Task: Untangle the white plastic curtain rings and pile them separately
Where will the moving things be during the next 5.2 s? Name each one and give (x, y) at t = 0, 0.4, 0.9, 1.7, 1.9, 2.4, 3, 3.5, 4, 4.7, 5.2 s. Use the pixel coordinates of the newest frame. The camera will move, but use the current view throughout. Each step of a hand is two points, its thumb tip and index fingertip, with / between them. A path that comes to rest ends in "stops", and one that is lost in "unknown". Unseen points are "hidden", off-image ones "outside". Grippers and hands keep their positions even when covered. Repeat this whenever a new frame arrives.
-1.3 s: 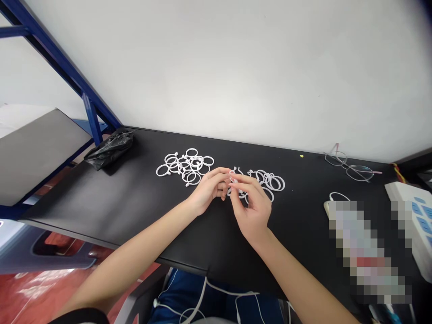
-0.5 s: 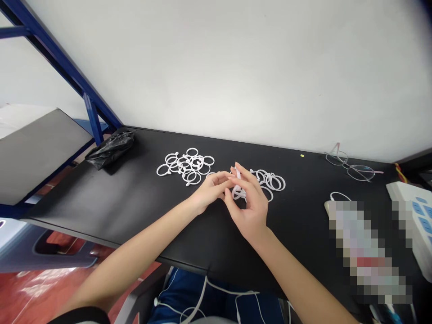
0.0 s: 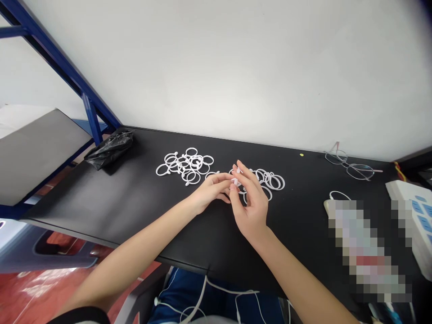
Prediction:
white plastic curtain ring: (237, 177) (239, 179) (237, 179) (235, 177) (234, 176) (230, 175) (228, 178) (227, 180) stops
left hand: (237, 182)/(240, 182) (236, 181)/(238, 184) (239, 184)/(241, 189) (237, 186)/(239, 182) (236, 184)/(237, 181) (229, 166)/(233, 176) (232, 170)/(235, 173) (234, 175)/(237, 176) (234, 177)/(237, 177) (232, 173)/(232, 180) (230, 172)/(232, 177)
right hand: (235, 186)/(230, 172) (238, 185)/(235, 170) (239, 188)/(236, 174) (236, 187)/(232, 180) (235, 187)/(231, 181) (230, 189)/(225, 187) (230, 188)/(223, 188) (230, 188)/(225, 187) (230, 188)/(226, 183) (233, 186)/(228, 182) (234, 183)/(230, 180)

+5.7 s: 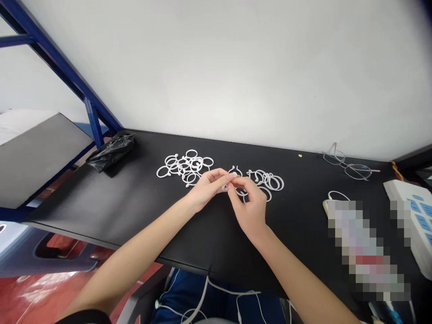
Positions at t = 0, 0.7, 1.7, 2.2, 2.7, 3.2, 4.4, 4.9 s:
white plastic curtain ring: (226, 184) (226, 184) (224, 181) (224, 180) (223, 180) (224, 179) (233, 176) (233, 176)
left hand: (232, 175)/(231, 181) (232, 174)/(227, 185) (230, 170)/(230, 181) (228, 170)/(229, 181) (225, 166)/(223, 181) (224, 167)/(234, 176) (232, 172)/(238, 181) (233, 173)/(233, 187)

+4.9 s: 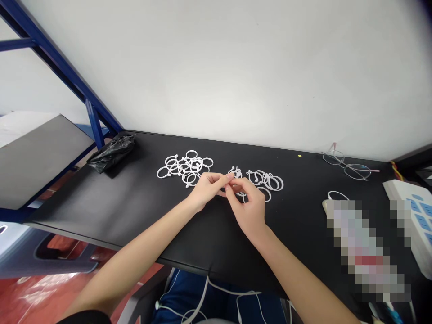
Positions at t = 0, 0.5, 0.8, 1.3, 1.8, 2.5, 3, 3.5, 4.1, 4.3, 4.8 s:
white plastic curtain ring: (233, 176) (240, 180) (242, 179) (239, 180) (231, 178) (228, 176) (230, 174) (230, 174) (231, 175) (230, 176) (229, 178)
left hand: (233, 174)/(233, 188) (239, 186)/(242, 189) (239, 188)/(244, 187) (238, 189)/(241, 190) (231, 176)/(233, 181) (225, 170)/(229, 174) (226, 170)/(230, 171) (226, 172)/(230, 172) (228, 174)/(231, 172) (226, 169)/(231, 174) (226, 170)/(229, 175)
right hand: (229, 185)/(227, 186) (238, 182)/(239, 182) (241, 180)/(242, 179) (237, 180)/(237, 179) (233, 181)/(230, 179) (229, 184)/(225, 184) (230, 184)/(226, 181) (230, 184)/(226, 182) (231, 184)/(228, 183) (229, 185)/(226, 186) (229, 185)/(225, 187)

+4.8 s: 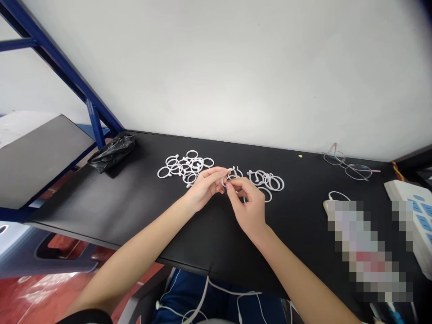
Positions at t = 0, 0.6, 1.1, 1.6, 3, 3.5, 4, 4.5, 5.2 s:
white plastic curtain ring: (229, 178) (227, 179) (227, 177) (226, 177) (226, 177) (223, 175) (219, 176) (220, 177) (202, 161)
left hand: (227, 170)/(229, 175) (225, 171)/(228, 176) (224, 170)/(228, 173) (222, 168)/(227, 172) (224, 169)/(227, 173) (220, 166)/(223, 172) (220, 165)/(221, 173) (221, 169)/(217, 181) (207, 155)/(209, 161)

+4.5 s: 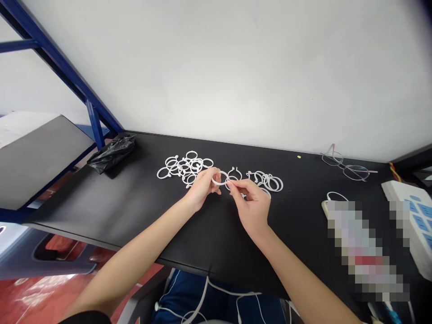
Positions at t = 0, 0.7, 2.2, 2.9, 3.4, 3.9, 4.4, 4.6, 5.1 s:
white plastic curtain ring: (220, 177) (202, 161) (199, 164) hidden hidden hidden hidden hidden hidden
left hand: (221, 170)/(217, 182) (208, 156)/(209, 162) (193, 162)/(194, 161) (225, 172)/(227, 175) (226, 173)/(228, 176) (227, 174)/(228, 177) (231, 176)/(230, 180) stops
right hand: (232, 185)/(229, 185) (237, 183)/(231, 183) (234, 183)/(229, 186) (223, 192)/(223, 186) (228, 191)/(222, 189) (235, 180)/(226, 179) stops

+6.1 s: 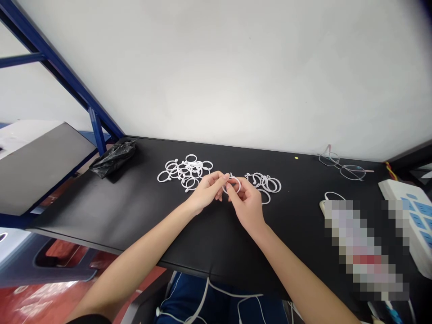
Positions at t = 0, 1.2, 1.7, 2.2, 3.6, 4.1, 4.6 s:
white plastic curtain ring: (232, 185) (227, 179) (226, 179) (226, 183) (224, 184) (224, 183) (196, 167)
left hand: (229, 174)/(225, 186) (224, 169)/(219, 183) (224, 169)/(218, 182) (228, 173)/(231, 182) (225, 174)/(227, 187) (224, 175)/(227, 188) (194, 156)/(204, 171)
right hand: (227, 185)/(226, 186) (223, 188)/(231, 175) (230, 185)/(229, 181) (233, 185)/(228, 180) (230, 183)/(229, 185) (231, 183)/(228, 185) (241, 176)/(236, 181)

